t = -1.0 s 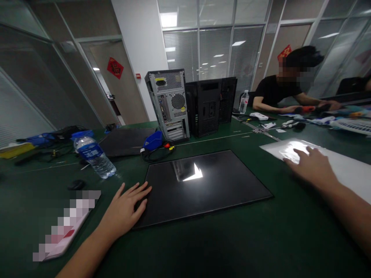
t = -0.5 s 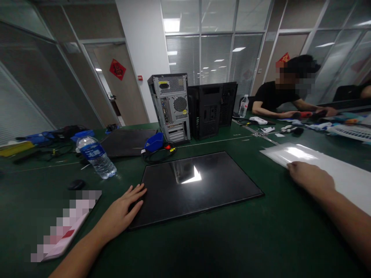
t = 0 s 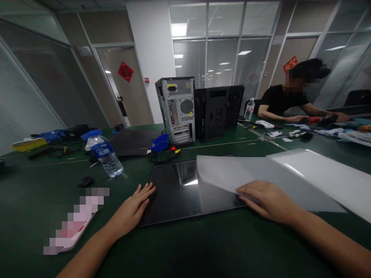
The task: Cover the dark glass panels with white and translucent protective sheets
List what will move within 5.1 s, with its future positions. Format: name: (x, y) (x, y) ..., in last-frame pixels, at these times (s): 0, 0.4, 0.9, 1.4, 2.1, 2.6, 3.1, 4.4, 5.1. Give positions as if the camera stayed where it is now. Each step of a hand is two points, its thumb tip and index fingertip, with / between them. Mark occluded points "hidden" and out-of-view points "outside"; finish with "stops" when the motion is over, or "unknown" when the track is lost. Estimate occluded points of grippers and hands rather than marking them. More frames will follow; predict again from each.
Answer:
glossy translucent sheet: (264, 181) (223, 183) (210, 185) (201, 186) (202, 187) (202, 188) (202, 188) hidden hidden
matte translucent sheet: (333, 176) (333, 176) (333, 176) (333, 176) (333, 176) (328, 179) (324, 181) (207, 185) (204, 186)
left hand: (148, 199)/(157, 187) (152, 199)/(157, 188) (154, 203)/(158, 190) (153, 206)/(159, 190) (152, 206)/(159, 190) (153, 230)/(161, 195) (159, 226)/(163, 194) (163, 225)/(164, 192) (162, 225)/(165, 197)
right hand: (246, 198)/(237, 191) (250, 188)/(244, 177) (250, 189)/(243, 182) (245, 201)/(233, 189) (253, 179)/(250, 177) unknown

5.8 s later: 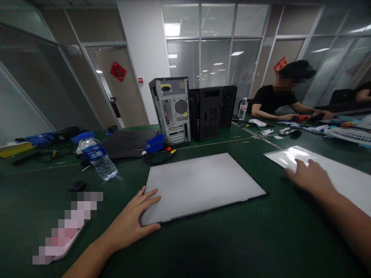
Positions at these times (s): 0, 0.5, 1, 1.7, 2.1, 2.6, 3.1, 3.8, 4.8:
glossy translucent sheet: (329, 174) (314, 176) (250, 173) (221, 180) (207, 182) (201, 184) (197, 184) stops
right hand: (283, 167)/(292, 161) (277, 168)/(278, 165) (239, 193)/(229, 177) (253, 170)/(255, 167) (249, 173)/(248, 169) (244, 179)/(243, 173) (243, 184)/(238, 176) (243, 185)/(237, 176) (246, 177)/(244, 172)

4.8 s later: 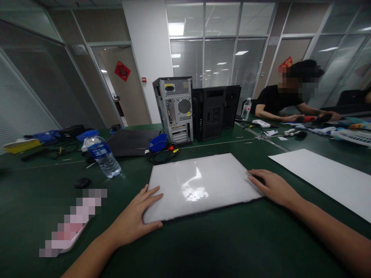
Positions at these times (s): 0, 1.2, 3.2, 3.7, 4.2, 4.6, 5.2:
glossy translucent sheet: (201, 185) (177, 189) (177, 189) (177, 189) (177, 189) (177, 189) hidden
opaque white sheet: (331, 177) (320, 173) (253, 174) (241, 177) (226, 181) (226, 181) (214, 180)
right hand: (250, 178)/(248, 173) (284, 171)/(285, 172) (267, 173)/(273, 174) (261, 173)/(264, 174) (261, 172)/(263, 171) (262, 172)/(266, 168) (259, 171)/(261, 165)

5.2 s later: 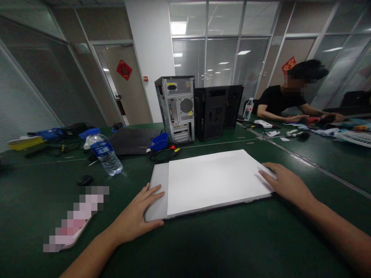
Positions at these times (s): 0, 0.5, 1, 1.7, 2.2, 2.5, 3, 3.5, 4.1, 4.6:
opaque white sheet: (216, 180) (209, 181) (205, 182) (202, 183) stops
right hand: (261, 172)/(263, 165) (264, 174)/(259, 164) (257, 177)/(254, 169) (256, 177)/(252, 172) (256, 175)/(252, 169) (257, 175)/(253, 169) (257, 175)/(253, 171) (257, 176)/(253, 170) (254, 182)/(249, 173) (252, 175)/(251, 170)

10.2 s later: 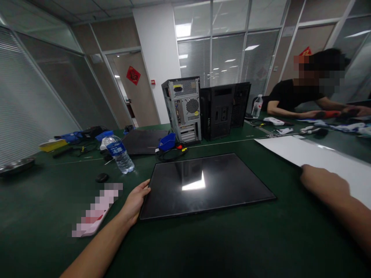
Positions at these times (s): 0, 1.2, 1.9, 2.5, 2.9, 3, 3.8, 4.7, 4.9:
dark glass panel: (204, 184) hidden (203, 210) (206, 210) (206, 211) (205, 210) (205, 211) hidden hidden
glossy translucent sheet: hidden (329, 168) (329, 168) (316, 166) (312, 166) (303, 164) (227, 178) (204, 182) (204, 182)
opaque white sheet: (322, 161) (202, 186) stops
right hand: (304, 171)/(304, 175) (242, 211)/(223, 202) (245, 201)/(234, 188) unknown

